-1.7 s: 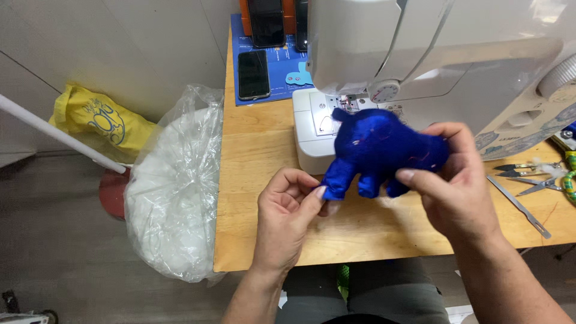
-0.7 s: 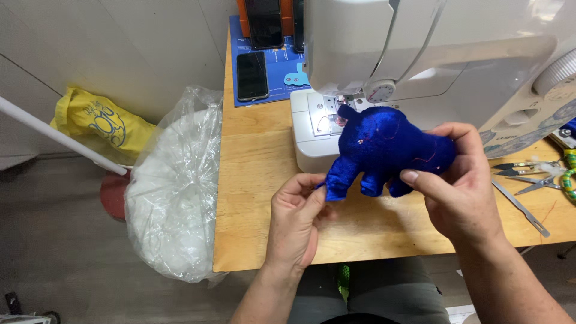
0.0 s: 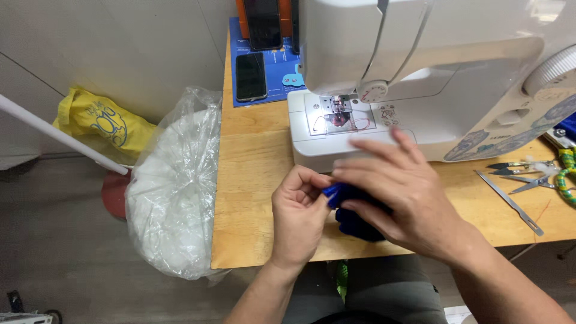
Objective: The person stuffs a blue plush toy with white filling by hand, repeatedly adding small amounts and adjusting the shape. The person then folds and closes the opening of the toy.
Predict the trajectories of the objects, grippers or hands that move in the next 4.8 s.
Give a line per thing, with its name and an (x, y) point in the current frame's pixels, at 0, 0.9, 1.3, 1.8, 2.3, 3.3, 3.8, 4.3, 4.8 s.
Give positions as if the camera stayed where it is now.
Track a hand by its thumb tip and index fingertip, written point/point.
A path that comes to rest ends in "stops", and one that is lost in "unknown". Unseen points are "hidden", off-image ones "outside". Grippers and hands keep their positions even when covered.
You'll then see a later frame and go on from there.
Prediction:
blue plush toy: (358, 212) (363, 201) (359, 201) (355, 196) (363, 192) (377, 191) (390, 182) (390, 182) (395, 183)
left hand: (340, 191)/(327, 190) (366, 183)/(366, 177) (366, 178)/(356, 179) (362, 177)/(356, 175) (364, 192)/(371, 178) (383, 172)/(379, 177) (399, 187)/(395, 187) (395, 185)/(391, 182) (395, 187)/(395, 190)
right hand: (345, 205)/(337, 180) (371, 191)/(367, 171) (374, 189)/(370, 173) (374, 181)/(371, 171) (392, 185)/(392, 183) (410, 194)/(417, 196) stops

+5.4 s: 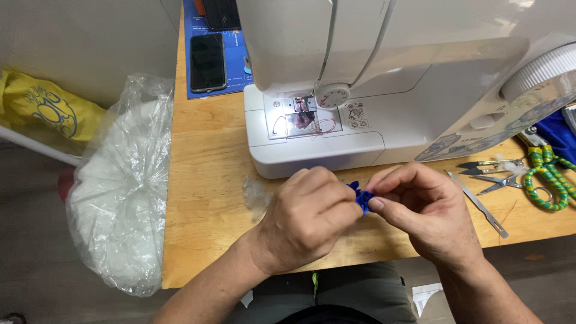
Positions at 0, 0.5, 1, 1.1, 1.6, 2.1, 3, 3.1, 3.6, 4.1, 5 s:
blue plush toy: (358, 198) (357, 194) (342, 195) (340, 195) (346, 200) (350, 196) (331, 214) (330, 215) (341, 213) (340, 203) (345, 214)
left hand: (358, 206)/(355, 212) (361, 201)/(355, 207) (356, 193)/(345, 200) (354, 194)/(346, 201) (355, 204)/(359, 195) (354, 200)/(335, 207) (360, 188)/(343, 207) (362, 199)/(346, 206) (354, 199)/(348, 207) (355, 210)/(349, 204) (348, 209)/(349, 216)
right hand: (373, 209)/(383, 198) (371, 207)/(371, 202) (361, 214)/(367, 200) (361, 203)/(362, 202) (368, 201)/(369, 200) (367, 205)/(368, 202) (365, 208)/(374, 200) (368, 207)/(375, 201) (366, 211)/(374, 201) (366, 204)/(378, 195) (372, 202)/(376, 215)

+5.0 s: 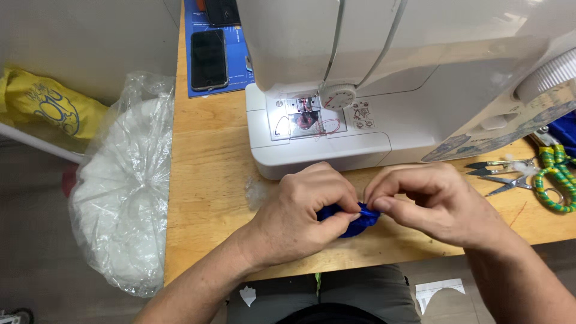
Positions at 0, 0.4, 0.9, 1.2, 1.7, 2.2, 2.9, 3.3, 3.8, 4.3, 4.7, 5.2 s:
blue plush toy: (349, 219) (353, 227) (342, 217) (339, 218) (340, 218) (359, 221) (354, 220) (354, 233) (292, 212) (263, 186) (259, 215) (276, 212)
left hand: (352, 214)/(354, 221) (358, 220)/(356, 224) (354, 199)/(346, 194) (357, 214)/(346, 211) (365, 219)/(353, 211) (371, 222)/(364, 220) (370, 218)/(349, 204) (332, 249)/(335, 183) (273, 247)/(277, 160) (242, 195)/(254, 134) (225, 235)/(238, 166) (305, 242)/(305, 244)
right hand: (377, 207)/(381, 220) (374, 215)/(371, 215) (372, 221)/(381, 213) (375, 220)/(389, 213) (375, 225)/(387, 219) (376, 224)/(386, 219) (374, 219)/(366, 214) (397, 215)/(387, 207) (368, 222)/(359, 208) (328, 216)/(323, 201) (332, 224)/(326, 209) (332, 230)/(322, 223)

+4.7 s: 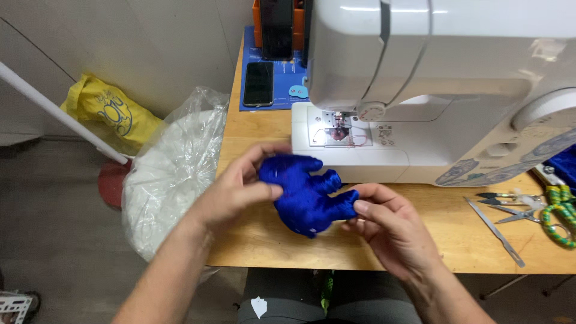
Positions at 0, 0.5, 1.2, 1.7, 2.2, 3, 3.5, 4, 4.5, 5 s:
left hand: (279, 198)/(291, 154) (335, 221)/(334, 225) (328, 223)/(323, 226) (333, 227)/(334, 227) (333, 229)/(330, 214) (329, 221)/(323, 227) (331, 218)/(334, 207) (336, 218)/(336, 206) (336, 216)/(332, 212) (340, 220)/(345, 216)
right hand: (358, 211)/(353, 200) (357, 221)/(348, 216) (346, 222)/(342, 215) (351, 224)/(351, 223) (346, 224)/(346, 213) (342, 222)/(348, 225) (357, 232)/(359, 229) (361, 212)/(355, 214) (346, 215)/(356, 219) (352, 211)/(366, 204)

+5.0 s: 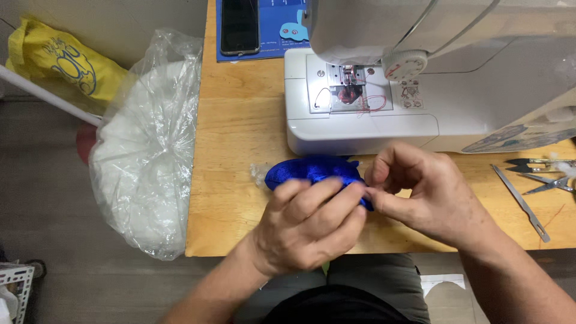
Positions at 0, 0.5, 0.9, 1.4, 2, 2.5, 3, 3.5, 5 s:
blue plush toy: (315, 176) (364, 169) (363, 175) (367, 179) (376, 175) (376, 181) (363, 186) (361, 186) (358, 201)
left hand: (355, 225)/(361, 216) (365, 174)/(360, 171) (368, 168)/(359, 164) (373, 162)/(375, 163) (376, 178)/(377, 177) (372, 168)/(373, 170) (375, 178)/(378, 166) (367, 177)/(355, 175) (369, 189)/(371, 170)
right hand: (365, 198)/(384, 190) (384, 190)/(386, 174) (368, 177)/(372, 173) (372, 178)/(377, 172) (378, 179)/(381, 173) (378, 183)/(380, 174) (384, 184)/(385, 182) (374, 194)/(377, 175) (383, 188)/(372, 186)

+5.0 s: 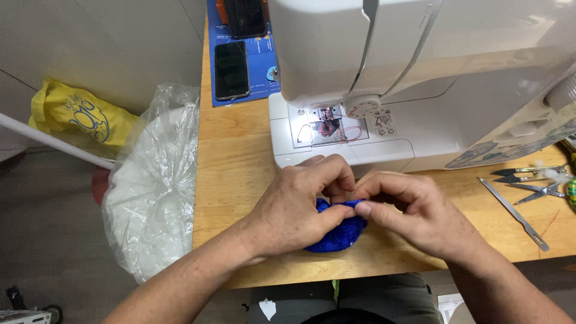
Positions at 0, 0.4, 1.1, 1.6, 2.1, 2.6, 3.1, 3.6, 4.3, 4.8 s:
blue plush toy: (337, 229) (322, 236) (303, 236) (304, 241) (306, 240) (307, 208) (299, 205) (303, 209) (290, 200) (290, 197)
left hand: (346, 216)/(344, 199) (305, 185)/(316, 159) (294, 204)/(302, 164) (305, 229)/(315, 190) (301, 245)/(321, 196) (302, 258)/(269, 167) (328, 222)/(316, 183) (309, 216)/(303, 181) (289, 212)/(293, 164) (292, 208)/(295, 157)
right hand: (359, 214)/(351, 213) (377, 203)/(367, 205) (364, 198)/(355, 194) (359, 204)/(352, 199) (365, 197)/(355, 194) (376, 188)/(369, 180) (352, 196)/(345, 188) (360, 203)/(352, 199) (337, 241)/(360, 232) (343, 227)/(346, 229)

